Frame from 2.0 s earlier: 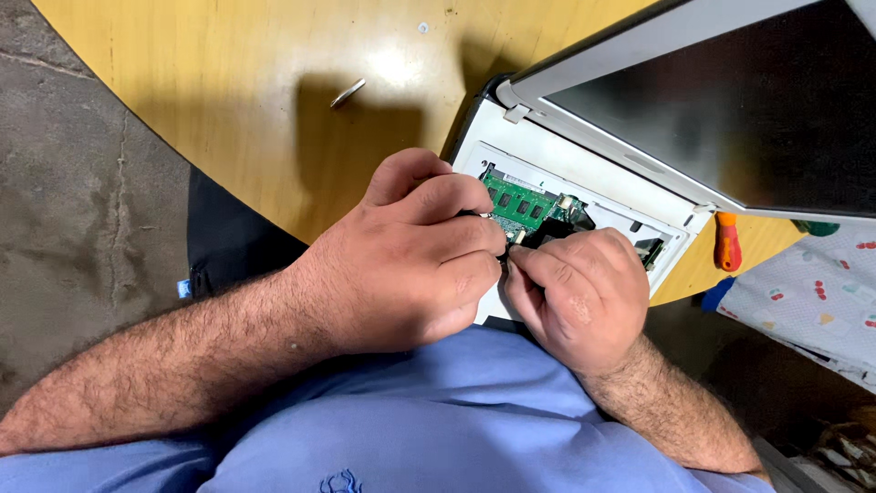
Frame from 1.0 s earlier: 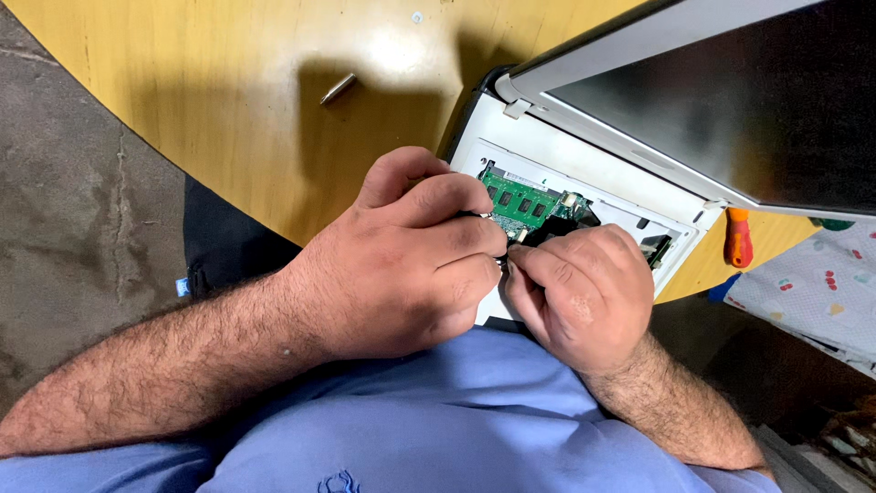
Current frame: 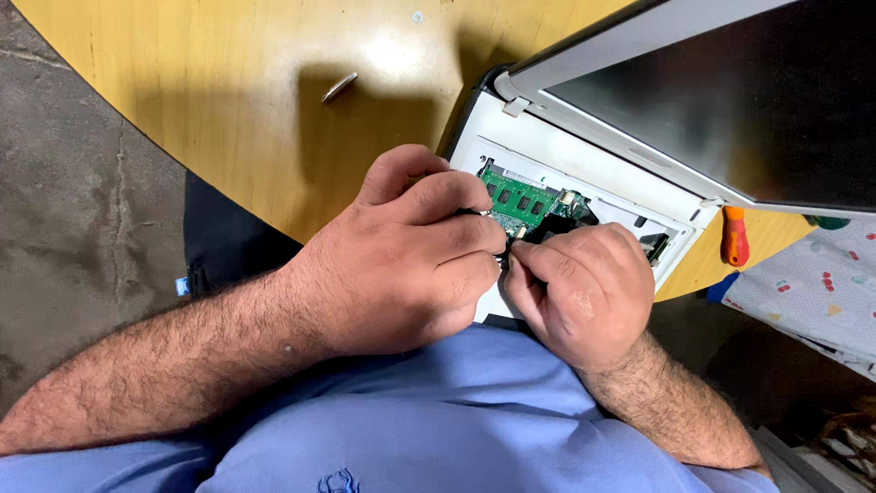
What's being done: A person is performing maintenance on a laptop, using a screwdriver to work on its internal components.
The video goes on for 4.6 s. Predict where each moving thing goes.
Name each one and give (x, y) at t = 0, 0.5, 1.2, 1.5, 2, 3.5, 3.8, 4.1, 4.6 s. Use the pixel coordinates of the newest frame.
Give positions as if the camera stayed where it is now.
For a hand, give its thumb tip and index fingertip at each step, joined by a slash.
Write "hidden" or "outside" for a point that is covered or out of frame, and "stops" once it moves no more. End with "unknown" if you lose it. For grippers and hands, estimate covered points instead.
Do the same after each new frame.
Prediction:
left hand: (470, 246)/(464, 269) (472, 246)/(466, 269) (466, 252)/(466, 277) (490, 255)/(486, 268) (556, 324)/(540, 321) (610, 381)/(595, 376) (604, 382)/(589, 371) (607, 386)/(602, 367) (592, 376)/(590, 371)
right hand: (511, 246)/(518, 248) (507, 250)/(517, 251) (515, 248)/(522, 249) (515, 253)/(517, 247) (558, 310)/(568, 295) (583, 360)/(603, 357) (594, 363)/(597, 358) (592, 358)/(591, 353) (600, 369)/(586, 351)

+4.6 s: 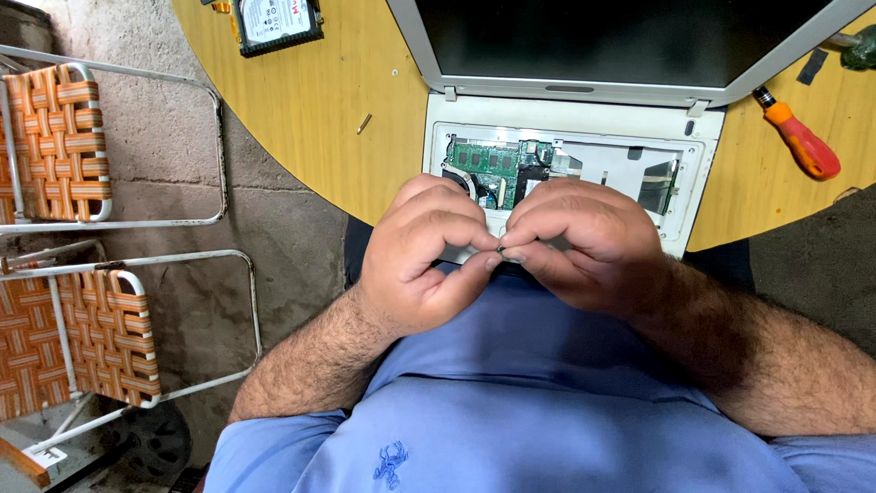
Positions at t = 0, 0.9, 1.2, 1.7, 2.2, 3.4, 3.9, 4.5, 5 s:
tiny dark screw: (500, 248) (425, 149) (407, 125) stops
left hand: (497, 250)/(492, 245) (412, 170)/(419, 170) (394, 124)/(398, 128) (493, 215)/(484, 192) (482, 202)/(479, 196) (488, 193)/(493, 198) (489, 194)/(493, 195) (485, 190)/(490, 194) (489, 200)/(487, 194)
right hand: (510, 248)/(509, 242) (603, 235)/(605, 229) (777, 169)/(795, 170) (657, 202)/(673, 211) (611, 222)/(616, 221) (601, 227)/(611, 226) (599, 233)/(610, 227) (600, 229)/(608, 227) (607, 224)/(610, 228)

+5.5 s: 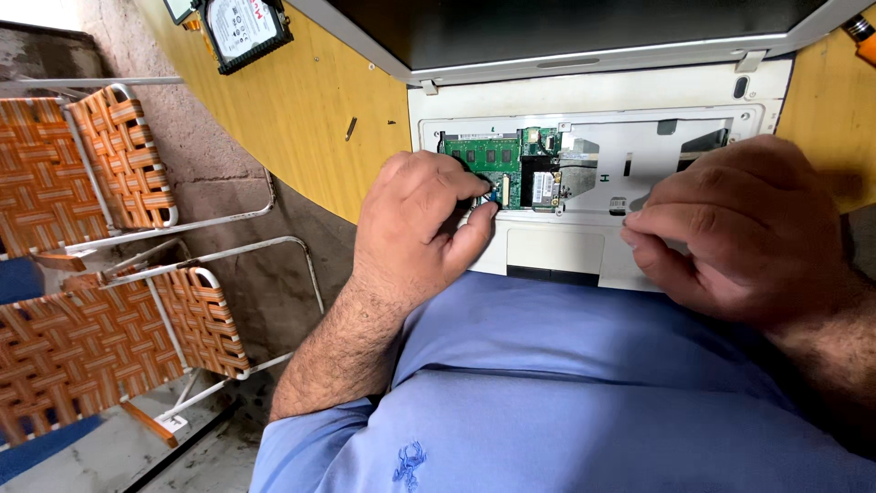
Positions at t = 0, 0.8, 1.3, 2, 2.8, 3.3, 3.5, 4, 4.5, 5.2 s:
left hand: (488, 199)/(481, 186) (484, 211)/(481, 177) (484, 200)/(475, 197) (478, 192)/(475, 211) (482, 192)/(486, 200) (481, 188)/(486, 199) (482, 190)/(487, 201) (477, 196)/(473, 191) (455, 225)/(445, 200) (462, 226)/(467, 196)
right hand: (629, 222)/(636, 223) (633, 217)/(639, 214) (635, 213)/(642, 213) (631, 219)/(638, 214) (628, 218)/(637, 216) (630, 223)/(638, 219) (628, 217)/(639, 218) (627, 222)/(634, 217) (634, 217)/(648, 216) (636, 205)/(656, 206)

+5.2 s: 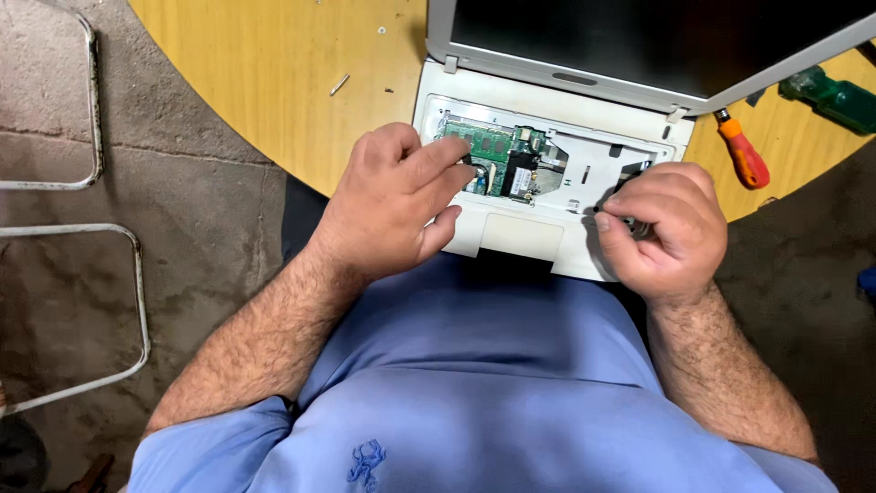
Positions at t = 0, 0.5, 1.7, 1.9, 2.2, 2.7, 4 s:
white laptop: (564, 104) (564, 104) (564, 104) (561, 108) (557, 95) (553, 90) (545, 84)
left hand: (454, 201)/(471, 171) (440, 181)/(453, 198) (434, 254)/(416, 159) (439, 257)/(424, 165) (446, 262)/(432, 190) (452, 254)/(423, 166) (425, 217)/(401, 154)
right hand: (600, 203)/(613, 207) (596, 214)/(606, 211) (593, 291)/(664, 209) (587, 295)/(672, 191) (600, 276)/(678, 158) (589, 278)/(677, 164) (698, 180)/(736, 143)

